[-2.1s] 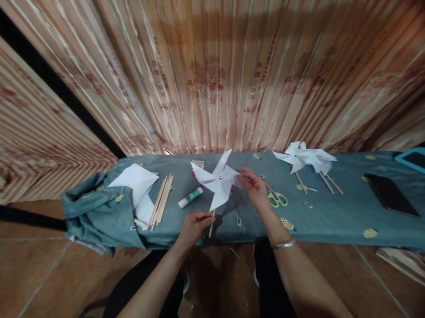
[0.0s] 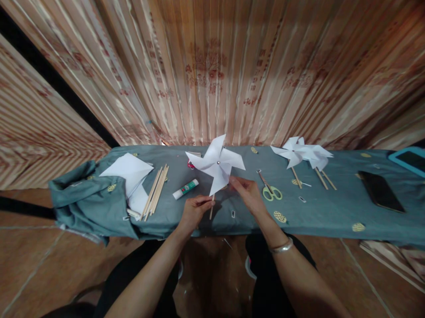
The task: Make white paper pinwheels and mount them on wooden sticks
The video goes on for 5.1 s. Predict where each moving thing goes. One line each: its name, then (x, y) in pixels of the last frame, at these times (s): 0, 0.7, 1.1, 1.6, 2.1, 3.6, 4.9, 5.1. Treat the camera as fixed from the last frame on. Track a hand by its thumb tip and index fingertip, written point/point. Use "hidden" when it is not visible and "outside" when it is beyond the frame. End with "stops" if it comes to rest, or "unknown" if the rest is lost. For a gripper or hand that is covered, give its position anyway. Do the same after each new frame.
right hand: (230, 178)/(229, 187) (247, 169)/(246, 169) (240, 175)/(240, 177) (232, 180)/(233, 182) (228, 183)/(231, 189) (248, 169)/(246, 177) (233, 179)/(234, 181) (230, 182)/(232, 185)

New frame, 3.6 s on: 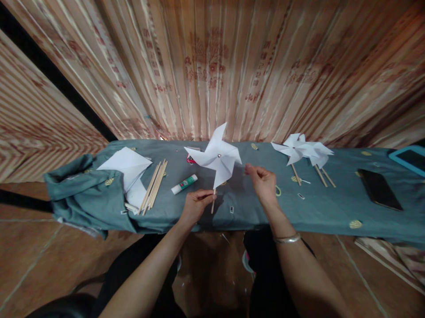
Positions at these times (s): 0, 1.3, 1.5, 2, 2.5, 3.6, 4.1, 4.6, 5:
white paper pinwheel on a wooden stick: (219, 156) (218, 155) (218, 155) (222, 154) (228, 153) (249, 153) (253, 155) (252, 154) (255, 152)
left hand: (217, 197)/(216, 193) (217, 195)/(216, 192) (217, 195)/(216, 191) (221, 195)/(219, 191) (228, 193)/(226, 190) (249, 193)/(245, 190) (251, 195)/(247, 192) (253, 194)/(250, 190) (257, 195)/(252, 189)
right hand: (247, 165)/(245, 173) (232, 175)/(233, 177) (228, 177)/(231, 181) (223, 181)/(225, 185) (221, 186)/(223, 187) (259, 177)/(257, 178) (259, 177)/(258, 178) (249, 185)/(248, 187) (252, 184)/(250, 187)

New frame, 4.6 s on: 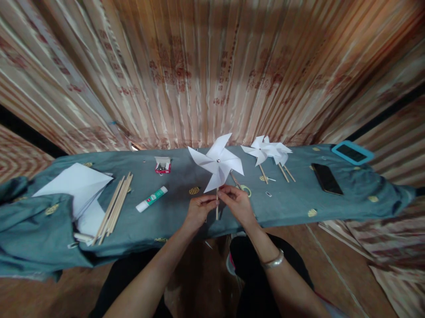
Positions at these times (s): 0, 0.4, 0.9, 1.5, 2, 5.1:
white paper pinwheel on a wooden stick: (218, 162) (221, 160) (259, 143) (256, 150) (254, 153) (254, 154)
left hand: (222, 202)/(220, 198) (225, 203)/(222, 196) (213, 202)/(210, 194) (209, 201)/(207, 195) (209, 201)/(207, 195) unknown
right hand: (218, 193)/(219, 195) (221, 192)/(221, 195) (262, 166)/(262, 169) (262, 168)/(263, 170) (259, 168)/(260, 170) (108, 177)/(113, 180)

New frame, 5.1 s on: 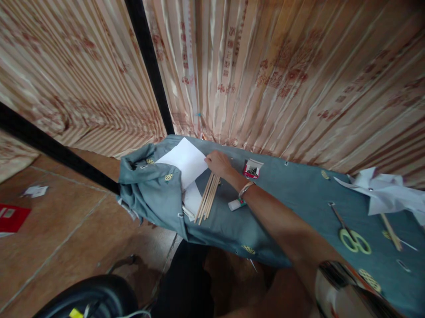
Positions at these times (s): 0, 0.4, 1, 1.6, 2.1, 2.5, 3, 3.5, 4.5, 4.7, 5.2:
square white paper sheet: (185, 160) (226, 145) (306, 222) (305, 229) (301, 224) (303, 231) (295, 223) (285, 222) (283, 222) (285, 223) (288, 225)
right hand: (207, 160)/(207, 163) (248, 152)/(248, 162) (344, 234)/(332, 233) (349, 252)/(331, 232) (314, 220)/(305, 220) (332, 260)/(316, 246) (305, 224)/(297, 225) (301, 220)/(295, 222) (298, 220)/(292, 220) (291, 229)/(296, 212) (324, 241)/(325, 224)

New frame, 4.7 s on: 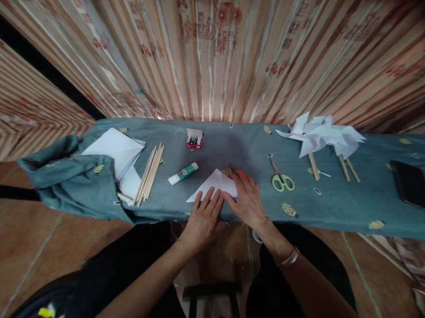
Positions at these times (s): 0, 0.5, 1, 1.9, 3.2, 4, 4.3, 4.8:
square white paper sheet: (216, 186) (219, 187) (219, 188) (220, 185) (235, 195) (226, 196) (225, 194) (224, 194)
left hand: (221, 218)/(224, 196) (195, 228)/(199, 206) (193, 227)/(195, 207) (216, 210)/(236, 197) (224, 209)/(229, 208) (211, 207)/(211, 199) (221, 217)/(232, 204) (226, 222)/(233, 203)
right hand: (225, 190)/(230, 174) (253, 192)/(256, 177) (245, 195)/(244, 188) (240, 210)/(234, 210) (254, 209)/(243, 202) (244, 195)/(243, 201) (241, 192)/(241, 197) (239, 189)/(241, 194)

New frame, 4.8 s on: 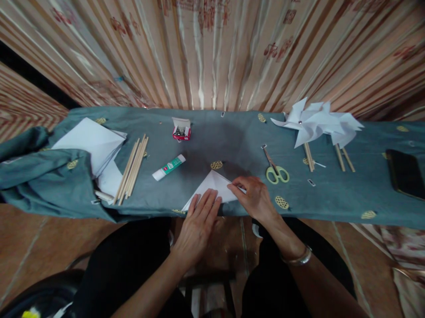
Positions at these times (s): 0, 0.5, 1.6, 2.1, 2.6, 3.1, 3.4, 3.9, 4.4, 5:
square white paper sheet: (213, 189) (213, 189) (214, 188) (216, 191) (215, 192) (215, 195) (222, 195) (224, 203) (234, 208) (229, 187)
left hand: (215, 218)/(222, 199) (218, 218)/(223, 198) (217, 219)/(220, 198) (195, 220)/(202, 200) (186, 224)/(192, 203) (188, 223)/(192, 203) (192, 214)/(178, 186) (218, 207)/(214, 213) (221, 214)/(216, 219) (218, 196)/(214, 198)
right hand: (229, 184)/(231, 189) (230, 183)/(231, 189) (221, 196)/(229, 180) (249, 194)/(248, 182) (251, 192)/(247, 183) (231, 192)/(231, 187) (242, 203)/(243, 199) (240, 209)/(240, 205) (234, 195)/(232, 196) (232, 187)/(228, 185)

